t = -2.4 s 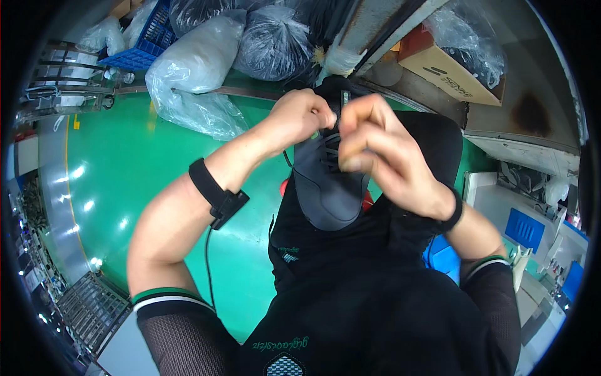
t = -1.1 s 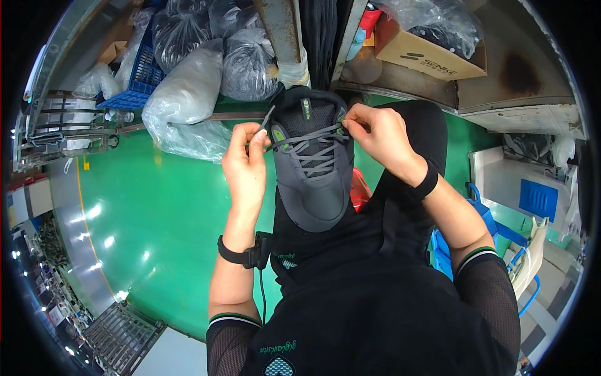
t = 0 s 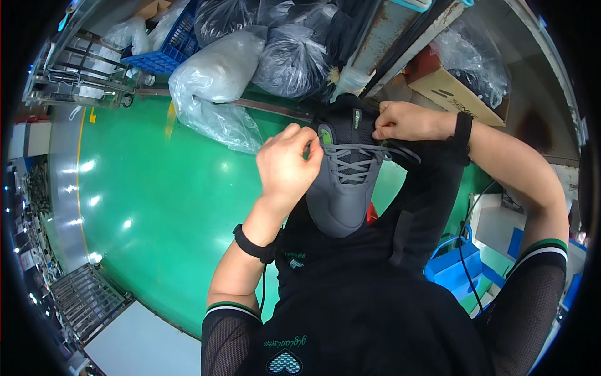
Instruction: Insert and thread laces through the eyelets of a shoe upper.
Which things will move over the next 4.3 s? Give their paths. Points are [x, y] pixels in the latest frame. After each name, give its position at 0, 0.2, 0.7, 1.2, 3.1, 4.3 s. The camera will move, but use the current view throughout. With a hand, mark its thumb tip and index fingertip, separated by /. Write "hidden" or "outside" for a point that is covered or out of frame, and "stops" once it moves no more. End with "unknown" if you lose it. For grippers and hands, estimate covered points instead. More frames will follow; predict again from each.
gray shoe upper with green accents: [344, 169] [344, 169] [331, 170] [342, 164] hidden hidden
gray shoelace: [355, 155] [353, 155] [337, 150] [345, 149] hidden hidden
left hand: [314, 142]/[312, 141] [318, 143]/[315, 146] [319, 129]/[318, 128] [340, 130]/[334, 113] unknown
right hand: [375, 139]/[376, 130] [367, 125]/[373, 135] [341, 136]/[337, 126] [344, 128]/[341, 124] unknown

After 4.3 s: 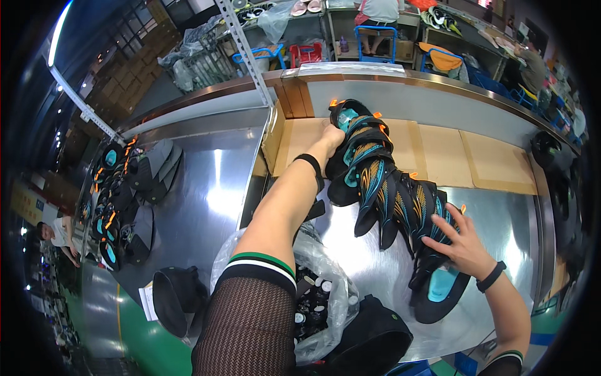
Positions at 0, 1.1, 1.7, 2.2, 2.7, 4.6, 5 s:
stack of black, teal and orange shoe uppers: [394, 197] [105, 207] [106, 242] [146, 211] [130, 218] [130, 277] [130, 277]
gray shoe upper with green accents: [371, 338] [371, 338] hidden hidden hidden [410, 299] [273, 367]
left hand: [344, 133]/[345, 133] [75, 179]/[77, 168] [81, 216]/[82, 209] [135, 181]/[138, 174] [113, 215]/[110, 208] [286, 365]/[290, 357] outside/[252, 364]
right hand: [446, 252]/[427, 242] [122, 248]/[101, 243] [113, 268]/[107, 262] [137, 247]/[132, 239] [135, 242]/[127, 231] [421, 310]/[421, 298] [259, 363]/[252, 354]

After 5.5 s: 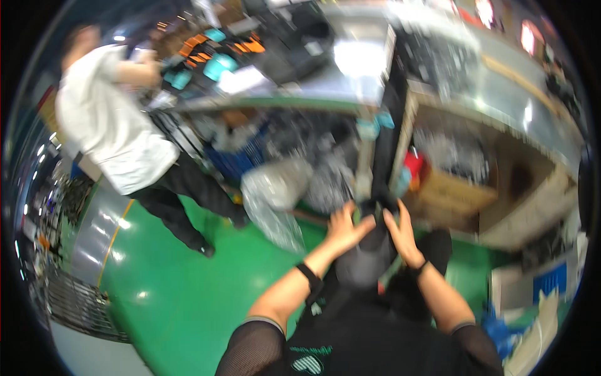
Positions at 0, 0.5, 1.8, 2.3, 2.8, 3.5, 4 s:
gray shoelace: hidden hidden [345, 298] [345, 299] [365, 304] [354, 292] [358, 288]
left hand: [368, 220]/[349, 204] [353, 225]/[340, 216] [197, 305]/[198, 303] [247, 248]/[247, 247] [352, 249]/[352, 252] [350, 243]/[345, 251] [348, 249]/[356, 239]
right hand: [387, 216]/[397, 202] [382, 176]/[390, 166] [507, 236]/[501, 239] [448, 223]/[444, 219] [381, 252]/[382, 256] [381, 254]/[381, 250] [385, 255]/[383, 245]

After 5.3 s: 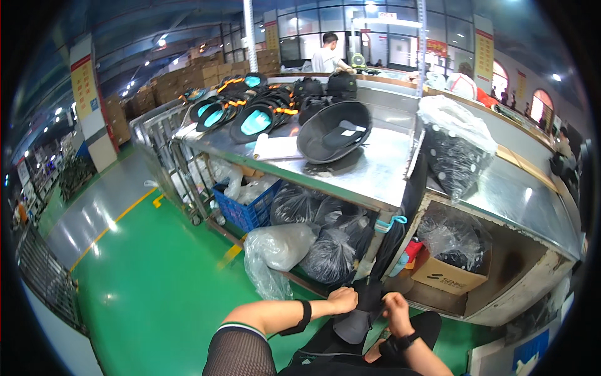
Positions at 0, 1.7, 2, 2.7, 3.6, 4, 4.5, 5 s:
gray shoe upper with green accents: [360, 310] [363, 308] [363, 308] [363, 308] [355, 315] [354, 316] [357, 325] [361, 321]
gray shoelace: [336, 354] [445, 298] [361, 316] [352, 323] [354, 319] [355, 316] [357, 319] [357, 314]
left hand: [355, 299]/[352, 301] [387, 332]/[393, 314] [273, 258]/[277, 253] [183, 239]/[191, 241] [338, 314]/[335, 315] [340, 311]/[337, 311] [347, 316]/[347, 310] [368, 303]/[364, 304]

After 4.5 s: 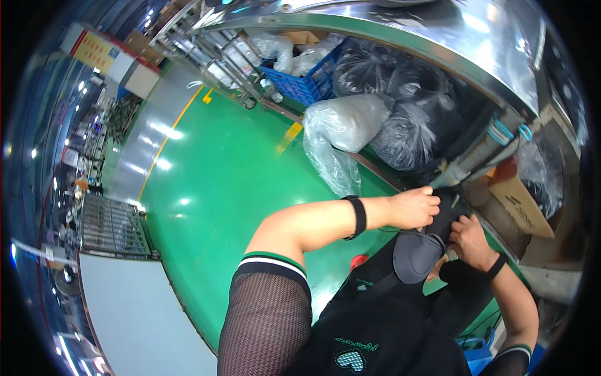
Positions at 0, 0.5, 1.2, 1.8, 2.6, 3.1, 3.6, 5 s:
gray shoe upper with green accents: [425, 240] [431, 235] [419, 232] [410, 233] [415, 234] [410, 236] [420, 232] [414, 233]
gray shoelace: [429, 238] [430, 234] [433, 233] [426, 235] [429, 235] [426, 235] [440, 242] [437, 236]
left hand: [419, 232]/[421, 224] [447, 222]/[441, 221] [259, 154]/[269, 152] [414, 213]/[412, 216] [419, 217]/[432, 210] [421, 216]/[420, 213] [431, 211]/[445, 208] [443, 213]/[442, 211]
right hand: [452, 248]/[456, 246] [443, 249]/[445, 251] [548, 307]/[547, 303] [451, 240]/[449, 244] [457, 240]/[459, 231] [447, 232]/[451, 235] [411, 274]/[411, 273] [453, 231]/[454, 231]

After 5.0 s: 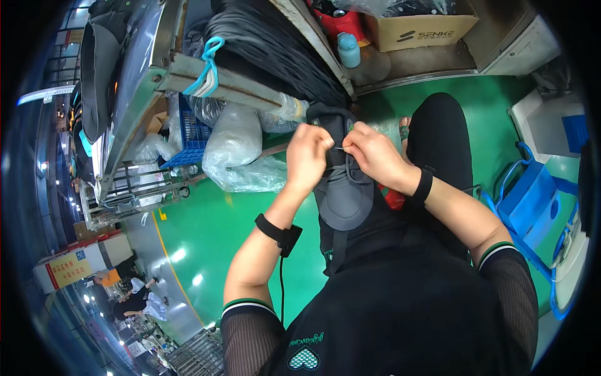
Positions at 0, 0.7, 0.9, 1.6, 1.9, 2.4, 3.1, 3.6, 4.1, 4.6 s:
gray shoe upper with green accents: [342, 169] [347, 166] [345, 165] [346, 165] [344, 165] [344, 167] [342, 168] [342, 168] [338, 171] [324, 175]
gray shoelace: [342, 164] [337, 172] [335, 172] [335, 158] [335, 163] [336, 161] [329, 161] [330, 164] [338, 162] [335, 165]
left hand: [328, 142]/[326, 141] [329, 156]/[322, 155] [326, 158]/[321, 157] [301, 159]/[301, 161] [323, 159]/[318, 158] [319, 164]/[317, 165] [292, 158]/[293, 160] [190, 220]/[194, 220] [321, 170]/[321, 166] [315, 169]/[310, 175]
right hand: [350, 146]/[350, 145] [335, 143]/[334, 137] [334, 152]/[328, 142] [385, 102]/[373, 100] [345, 149]/[335, 143] [361, 123]/[349, 124] [371, 112]/[356, 113] [522, 79]/[514, 73] [370, 160]/[366, 155] [444, 85]/[435, 84]

